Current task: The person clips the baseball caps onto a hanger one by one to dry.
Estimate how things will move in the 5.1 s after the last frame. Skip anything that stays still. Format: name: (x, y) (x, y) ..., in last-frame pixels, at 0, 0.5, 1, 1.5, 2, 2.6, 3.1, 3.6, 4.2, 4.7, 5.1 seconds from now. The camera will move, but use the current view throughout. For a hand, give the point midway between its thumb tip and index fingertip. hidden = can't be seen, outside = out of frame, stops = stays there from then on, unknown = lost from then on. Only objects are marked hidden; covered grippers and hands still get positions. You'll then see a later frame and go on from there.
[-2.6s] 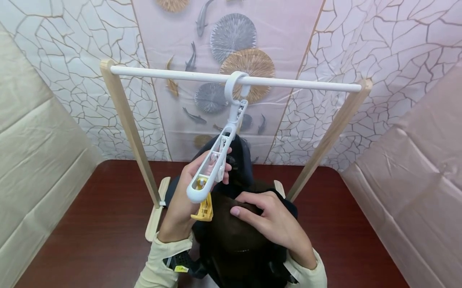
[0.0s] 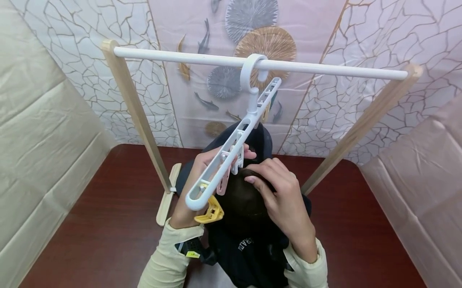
white plastic clip hanger: (251, 118) (249, 118) (249, 115) (248, 112) (249, 117) (248, 117) (239, 113) (235, 111) (236, 113) (236, 112) (239, 116)
brown baseball cap: (244, 203) (244, 206) (250, 207) (245, 205) (246, 213) (244, 209) (229, 193) (220, 193) (228, 195) (228, 198) (233, 209)
navy cap with white R: (306, 208) (306, 208) (306, 208) (306, 208) (306, 208) (306, 208) (274, 216) (270, 214) (273, 215) (275, 216) (283, 216)
left hand: (246, 152) (249, 153) (251, 152) (248, 156) (235, 148) (235, 147) (228, 143) (226, 153) (231, 149) (228, 147) (221, 147)
right hand: (249, 175) (249, 170) (250, 168) (251, 165) (279, 152) (276, 157) (281, 184) (298, 193) (299, 205) (300, 202) (300, 198)

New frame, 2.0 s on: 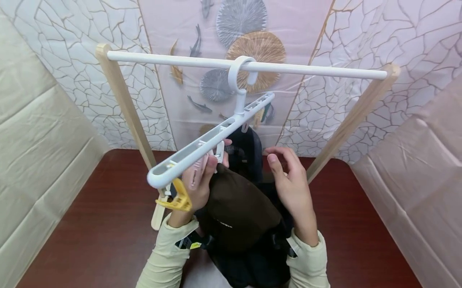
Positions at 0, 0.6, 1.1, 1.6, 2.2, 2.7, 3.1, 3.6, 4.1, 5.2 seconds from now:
white plastic clip hanger: (240, 118) (239, 117) (230, 114) (226, 113) (228, 114) (227, 114) (230, 117) (231, 120) (236, 122) (239, 119)
brown baseball cap: (237, 208) (234, 204) (221, 191) (215, 191) (223, 192) (222, 195) (226, 204) (220, 205) (213, 199) (196, 183)
navy cap with white R: (278, 208) (278, 208) (267, 214) (264, 213) (267, 213) (268, 214) (276, 214) (284, 212) (287, 215) (291, 220)
left hand: (228, 148) (228, 147) (221, 144) (219, 153) (224, 150) (221, 147) (214, 148) (207, 146) (209, 143) (221, 136)
right hand: (271, 152) (268, 157) (275, 183) (292, 192) (292, 204) (293, 201) (293, 197) (294, 179) (292, 187) (296, 159)

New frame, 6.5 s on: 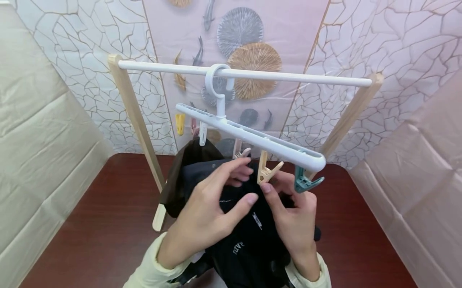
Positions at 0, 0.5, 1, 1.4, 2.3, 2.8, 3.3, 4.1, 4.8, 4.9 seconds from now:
white plastic clip hanger: (221, 123) (215, 122) (209, 119) (212, 119) (214, 118) stops
navy cap with white R: (261, 220) (247, 232) (240, 235) (243, 240) (243, 247) (243, 240) (236, 240) (237, 230) stops
left hand: (258, 178) (263, 167) (246, 171) (242, 175) (233, 181) (235, 172) (234, 171) (235, 171) stops
right hand: (269, 177) (252, 192) (242, 199) (246, 209) (247, 220) (248, 208) (238, 208) (240, 195) stops

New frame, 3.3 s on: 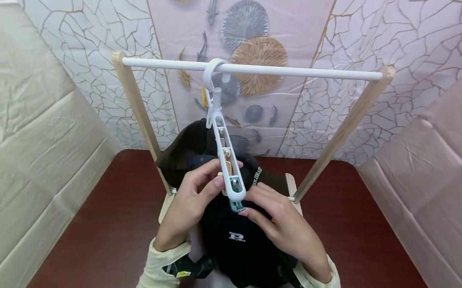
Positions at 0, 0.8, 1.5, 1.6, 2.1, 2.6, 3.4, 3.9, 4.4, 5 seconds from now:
white plastic clip hanger: (217, 115) (221, 114) (219, 114) (218, 113) (218, 113) (218, 113) (216, 114) (217, 114) (231, 114) (236, 114)
navy cap with white R: (240, 238) (241, 228) (238, 229) (238, 229) (237, 227) (238, 226) (235, 227) (234, 230) (232, 236) (232, 237)
right hand: (242, 206) (244, 193) (245, 191) (244, 190) (246, 185) (248, 183) (247, 187) (248, 190) (244, 200) (245, 198)

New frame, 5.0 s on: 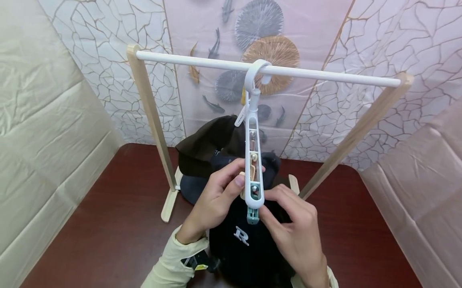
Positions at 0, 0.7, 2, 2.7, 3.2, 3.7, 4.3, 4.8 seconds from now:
white plastic clip hanger: (253, 114) (234, 109) (219, 108) stops
navy cap with white R: (244, 238) (224, 216) (201, 207) (206, 202) stops
black Colorado cap: hidden (264, 251) (259, 250) (257, 249) (255, 252) (252, 263) (270, 249) (267, 238)
left hand: (258, 171) (232, 162) (195, 157) (175, 154) (159, 174) (202, 274) (277, 245) (269, 228)
right hand: (258, 199) (274, 183) (298, 243) (292, 245) (291, 245) (290, 238) (287, 216) (285, 204)

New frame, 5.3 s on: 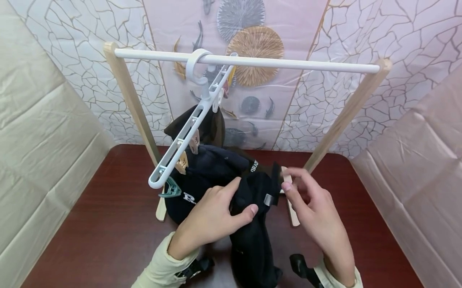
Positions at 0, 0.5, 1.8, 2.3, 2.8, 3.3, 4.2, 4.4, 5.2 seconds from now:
white plastic clip hanger: (205, 103) (205, 103) (205, 103) (205, 103) (205, 103) (206, 102) (228, 106) (233, 108) (237, 105)
black Colorado cap: (253, 230) (253, 233) (253, 235) (253, 238) (261, 234) (263, 235) (269, 236) (270, 237) (266, 236)
left hand: (256, 198) (251, 192) (251, 191) (251, 186) (232, 170) (201, 135) (196, 124) (199, 124) (209, 112)
right hand: (282, 184) (256, 212) (273, 211) (264, 215) (261, 211) (265, 211) (267, 207) (267, 207) (262, 207)

